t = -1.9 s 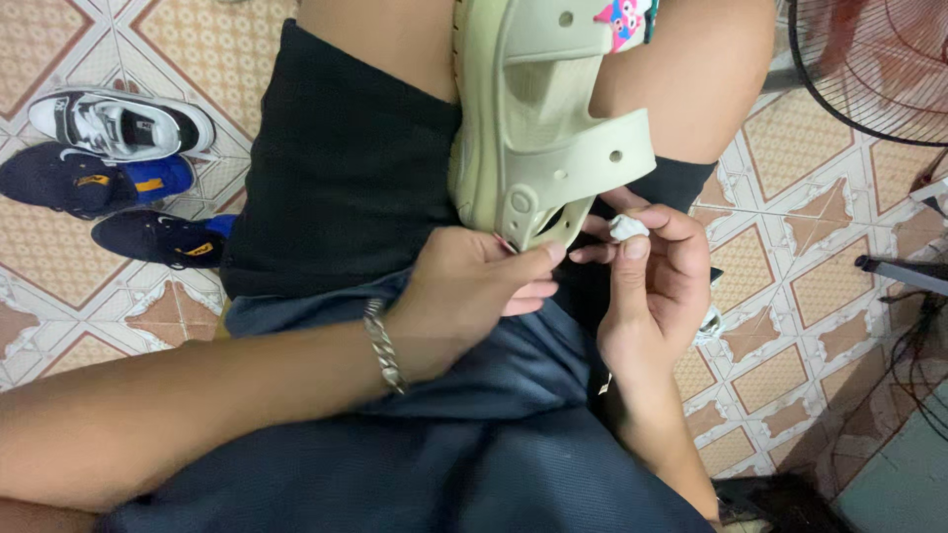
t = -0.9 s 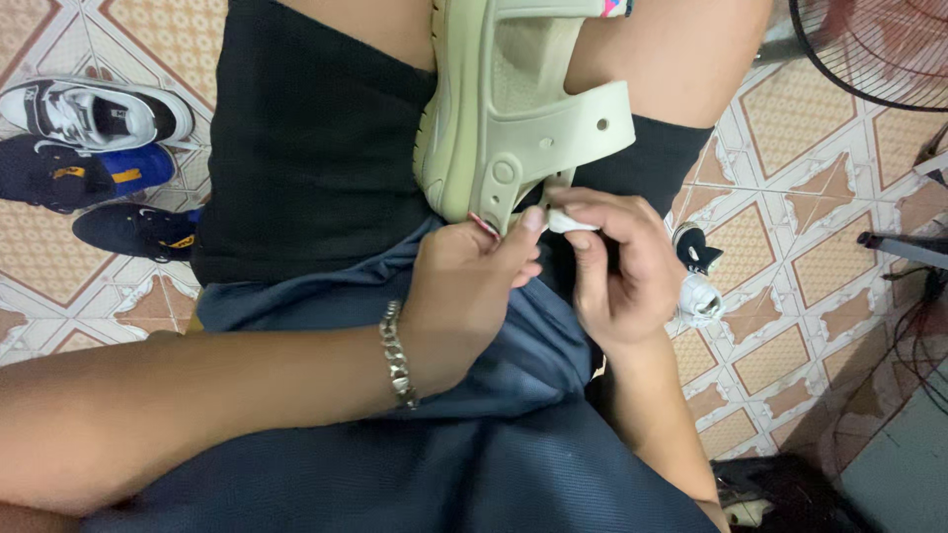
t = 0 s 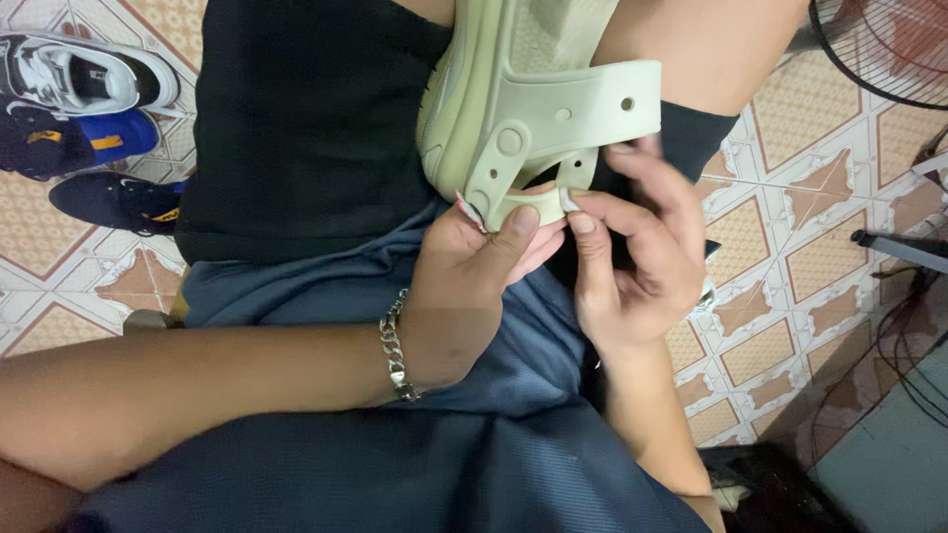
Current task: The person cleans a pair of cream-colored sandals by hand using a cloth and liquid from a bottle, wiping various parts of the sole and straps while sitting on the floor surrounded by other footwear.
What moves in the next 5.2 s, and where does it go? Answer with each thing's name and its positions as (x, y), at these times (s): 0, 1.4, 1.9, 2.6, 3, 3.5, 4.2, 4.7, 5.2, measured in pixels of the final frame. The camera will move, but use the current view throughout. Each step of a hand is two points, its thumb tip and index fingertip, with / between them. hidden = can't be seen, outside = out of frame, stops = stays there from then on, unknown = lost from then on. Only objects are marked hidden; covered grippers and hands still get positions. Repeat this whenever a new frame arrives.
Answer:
cream sandal with pink charms: (521, 89) (526, 89) (532, 80) (535, 82) (538, 86) (533, 81) (555, 69) (592, 79) (590, 77)
small white cloth: (569, 201) (541, 221) (545, 214) (567, 207) (548, 224) (547, 230) (621, 214) hidden hidden
left hand: (528, 211)/(553, 189) (533, 214)/(566, 194) (539, 220)/(573, 202) (542, 231)/(568, 226) (543, 235)/(569, 219) (534, 230)/(561, 206) (578, 256)/(540, 238) (600, 62)/(525, 88) (572, 37)/(506, 78)
right hand: (577, 208)/(586, 202) (552, 224)/(561, 221) (558, 214)/(566, 213) (578, 199)/(581, 197) (560, 211)/(561, 212) (563, 221)/(566, 221) (631, 218)/(641, 214) (555, 180)/(569, 167) (503, 213)/(501, 206)

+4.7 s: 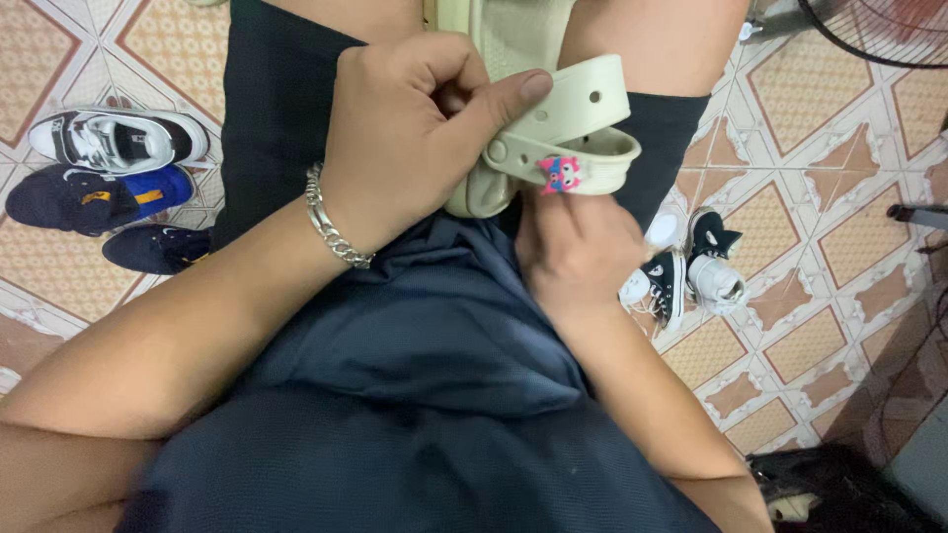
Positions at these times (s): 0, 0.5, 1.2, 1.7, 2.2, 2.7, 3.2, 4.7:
cream sandal with pink charms: (533, 96) (539, 96) (528, 129) (515, 181) (555, 174) (580, 158) (576, 163) outside
small white cloth: hidden hidden (699, 194) (542, 62) (653, 54) (664, 68) (630, 100) hidden
left hand: (534, 82)/(481, 111) (516, 64)/(467, 105) (549, 126)/outside (554, 134)/outside (554, 178)/(556, 7) (548, 164)/(579, 53) (544, 159)/(580, 55) unknown
right hand: (531, 190)/(539, 177) (490, 226)/(488, 219) (707, 198)/(702, 190) (576, 68)/(577, 60) (656, 27)/(658, 31) (671, 47)/(664, 50) (612, 102)/(623, 97) unknown

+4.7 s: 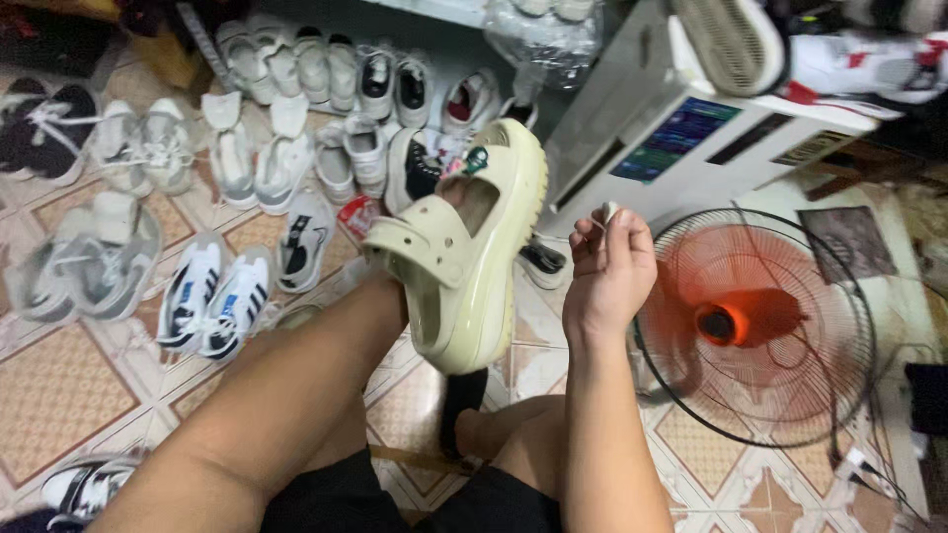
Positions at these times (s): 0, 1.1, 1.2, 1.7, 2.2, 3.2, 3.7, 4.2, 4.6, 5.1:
cream sandal with pink charms: (467, 249) (511, 319) (517, 319) (511, 328) (499, 315) (496, 325) (492, 324) (494, 329) (487, 328) (494, 333)
small white cloth: (609, 212) (574, 266) (579, 264) (589, 258) (528, 261) (521, 269) (516, 281) (502, 267) (499, 297) (503, 270)
left hand: (479, 213)/(497, 170) (511, 258)/(523, 224) (520, 270)/(520, 241) (527, 319)/(516, 299) (487, 245)/(500, 269) (488, 243)/(505, 254) (480, 237)/(498, 252) (484, 242)/(499, 256) (482, 244)/(499, 255) (491, 247)/(498, 265)
right hand: (627, 213)/(614, 212) (569, 254)/(560, 251) (573, 254)/(568, 250) (594, 254)/(598, 252) (533, 266)/(539, 264) (523, 263)/(529, 264) (514, 275)/(516, 276) (515, 271)/(517, 270) (511, 294)/(508, 291) (516, 270)/(520, 267)

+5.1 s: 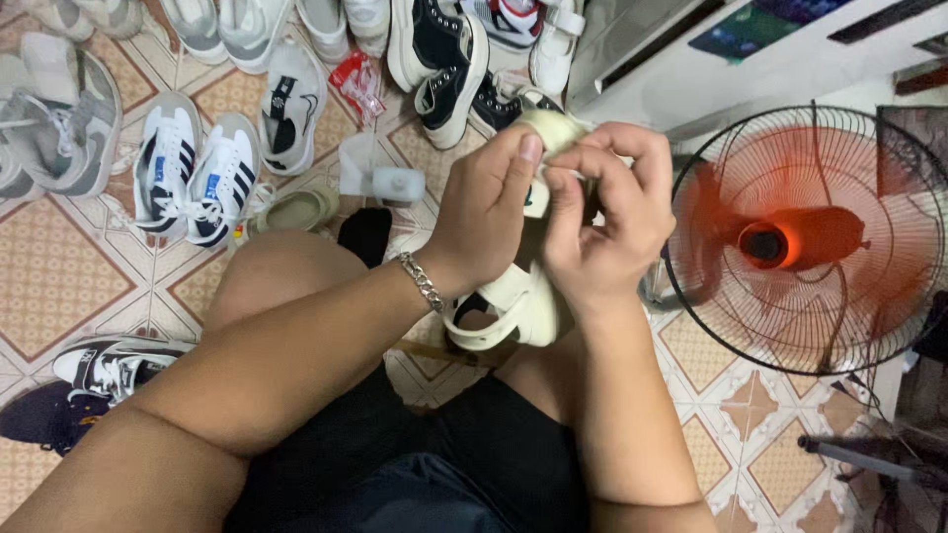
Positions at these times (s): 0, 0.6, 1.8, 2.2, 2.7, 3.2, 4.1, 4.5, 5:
cream sandal with pink charms: (526, 252) (524, 247) (522, 230) (519, 186) (546, 141) (575, 145) (590, 174) (591, 177) (585, 172)
small white cloth: (545, 169) (548, 167) (617, 163) (613, 152) (695, 163) (722, 172) (714, 163) (727, 158) (713, 164)
left hand: (531, 136)/(536, 165) (527, 134)/(531, 165) (501, 103)/(504, 156) (445, 53)/(470, 93) (413, 39)/(445, 36) (426, 21)/(457, 54) (588, 141)/(495, 120) (548, 101)/(482, 114) (547, 123)/(482, 110)
right hand: (562, 170)/(569, 165) (565, 164)/(574, 158) (626, 172)/(625, 173) (629, 163)/(629, 163) (710, 176)/(694, 162) (740, 187)/(721, 173) (733, 169)/(706, 156) (744, 165)/(719, 152) (728, 167)/(706, 163)

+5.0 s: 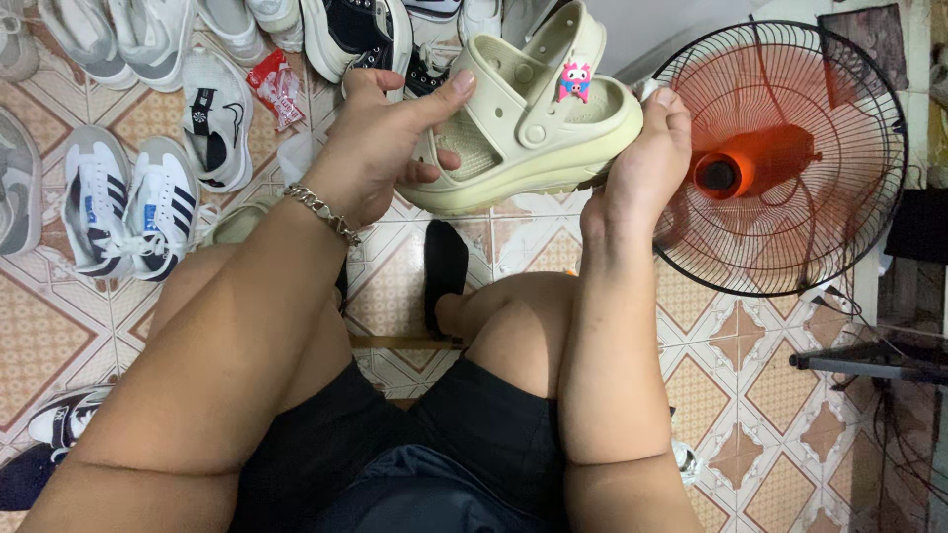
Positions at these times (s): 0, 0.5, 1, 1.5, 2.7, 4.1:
cream sandal with pink charms: (521, 126) (505, 126) (486, 140) (515, 164) (512, 250) (512, 250)
cream sandal with fries charm: (234, 227) (234, 227) (234, 227) (234, 227) (234, 227) (405, 269)
small white cloth: (652, 90) (647, 89) hidden hidden hidden (637, 335)
left hand: (461, 80)/(401, 80) (450, 83)/(408, 74) (443, 77)/(417, 28) (411, 0)/(375, 61) (211, 261)/(203, 269) (396, 357)/(357, 349)
right hand: (667, 91)/(645, 91) (658, 93)/(641, 92) (565, 115)/(560, 112) (572, 206)/(572, 186) (470, 286)/(477, 270) (620, 330)/(632, 323)

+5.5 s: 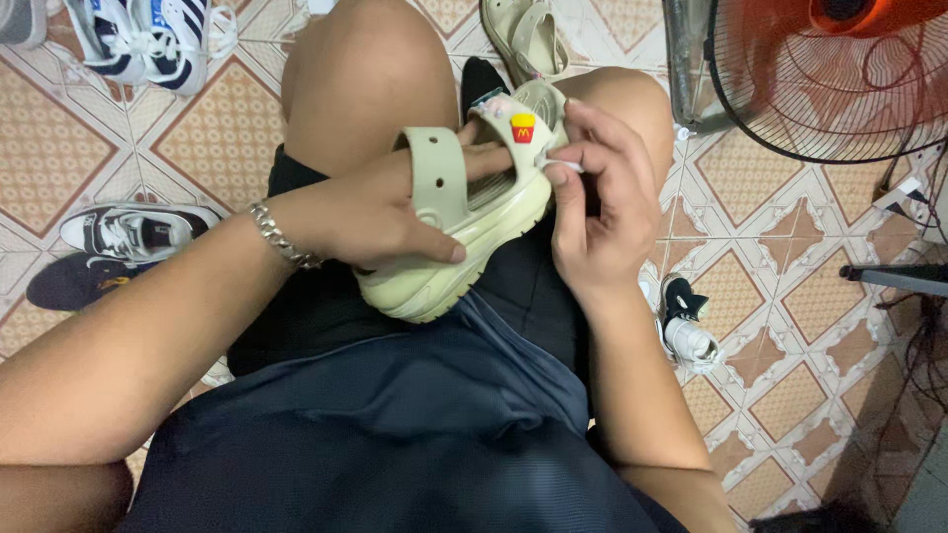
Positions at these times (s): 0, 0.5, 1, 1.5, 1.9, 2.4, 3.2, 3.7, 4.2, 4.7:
cream sandal with fries charm: (471, 204) (453, 203) (448, 204) (445, 202) (444, 200) (448, 178) (455, 186) (459, 187) (452, 175) (450, 175)
small white cloth: (564, 166) (534, 174) (520, 184) (517, 180) (545, 158) (532, 170) (561, 176) (530, 180) (563, 162) (550, 151)
left hand: (456, 259)/(517, 154) (450, 260)/(503, 163) (448, 263)/(501, 166) (446, 262)/(498, 169) (446, 263)/(500, 166) (453, 260)/(508, 157) (458, 263)/(505, 163) (459, 267)/(506, 167) (475, 255)/(534, 141) (482, 251)/(534, 139)
right hand: (551, 161)/(557, 158) (542, 157)/(542, 160) (538, 165)/(534, 166) (538, 163)/(535, 164) (544, 151)/(547, 151) (530, 170)/(536, 163) (550, 166)/(556, 163) (535, 169)/(535, 171) (554, 156)/(567, 150) (538, 146)/(537, 154)

